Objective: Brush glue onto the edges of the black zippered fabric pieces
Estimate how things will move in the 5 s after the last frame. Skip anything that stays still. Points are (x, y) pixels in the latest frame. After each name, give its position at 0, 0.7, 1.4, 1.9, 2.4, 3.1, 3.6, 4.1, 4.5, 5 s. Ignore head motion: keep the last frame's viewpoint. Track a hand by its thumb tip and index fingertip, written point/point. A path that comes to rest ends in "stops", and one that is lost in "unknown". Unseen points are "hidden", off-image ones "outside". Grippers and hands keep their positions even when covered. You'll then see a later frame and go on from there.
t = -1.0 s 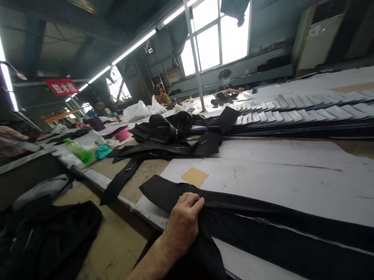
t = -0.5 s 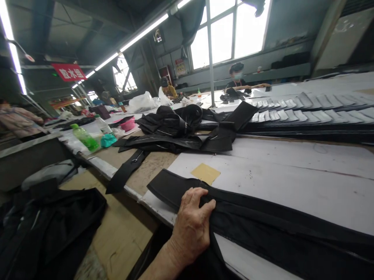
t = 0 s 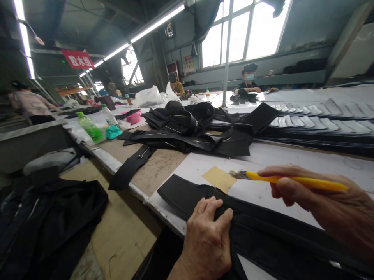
yellow-handled glue brush: (286, 180) (227, 183) (226, 184) (225, 187) (230, 179) (222, 166) (208, 158) (204, 165) (224, 158) (237, 168)
black zippered fabric piece: (266, 237) (248, 229) (246, 229) (247, 232) (250, 230) (252, 231) (253, 232) (253, 233) (254, 232) (257, 234)
right hand: (268, 177)/(259, 174) (221, 188)/(218, 186) (218, 187)/(215, 187) (219, 189)/(215, 190) (219, 182)/(221, 185) (210, 165)/(218, 171) (194, 153)/(201, 159) (189, 159)/(199, 164) (210, 152)/(218, 160) (222, 163)/(231, 174)

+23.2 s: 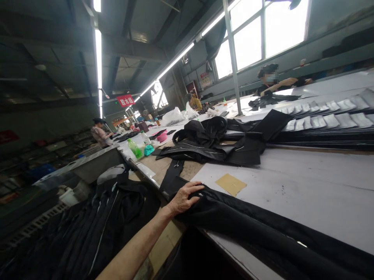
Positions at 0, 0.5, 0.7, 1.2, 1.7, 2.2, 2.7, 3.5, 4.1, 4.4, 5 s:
black zippered fabric piece: (275, 237) (286, 242) (327, 278) outside outside outside outside outside outside outside outside
left hand: (199, 198)/(205, 187) (205, 196)/(209, 197) (208, 203)/(215, 210) unknown

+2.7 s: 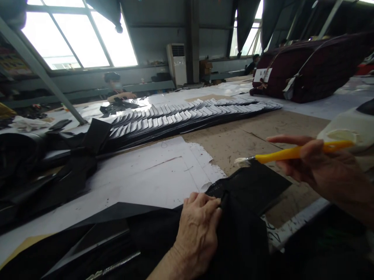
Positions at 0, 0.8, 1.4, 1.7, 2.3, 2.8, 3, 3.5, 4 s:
yellow-handled glue brush: (292, 152) (239, 178) (237, 184) (253, 169) (256, 164) (254, 163) (238, 176) (257, 169) (262, 173)
left hand: (218, 206)/(226, 209) (221, 239)/(222, 207) (220, 241)/(224, 209) (221, 240)/(223, 208) (223, 235)/(224, 208) (227, 233)/(224, 208) (223, 228)/(224, 208) (222, 224)/(224, 206) (224, 223)/(226, 204)
right hand: (301, 141)/(268, 142) (237, 187)/(236, 185) (229, 196)/(229, 196) (243, 182)/(240, 181) (244, 176)/(244, 177) (243, 173)/(242, 175) (236, 182)/(237, 184) (250, 177)/(248, 177) (253, 180)/(253, 183)

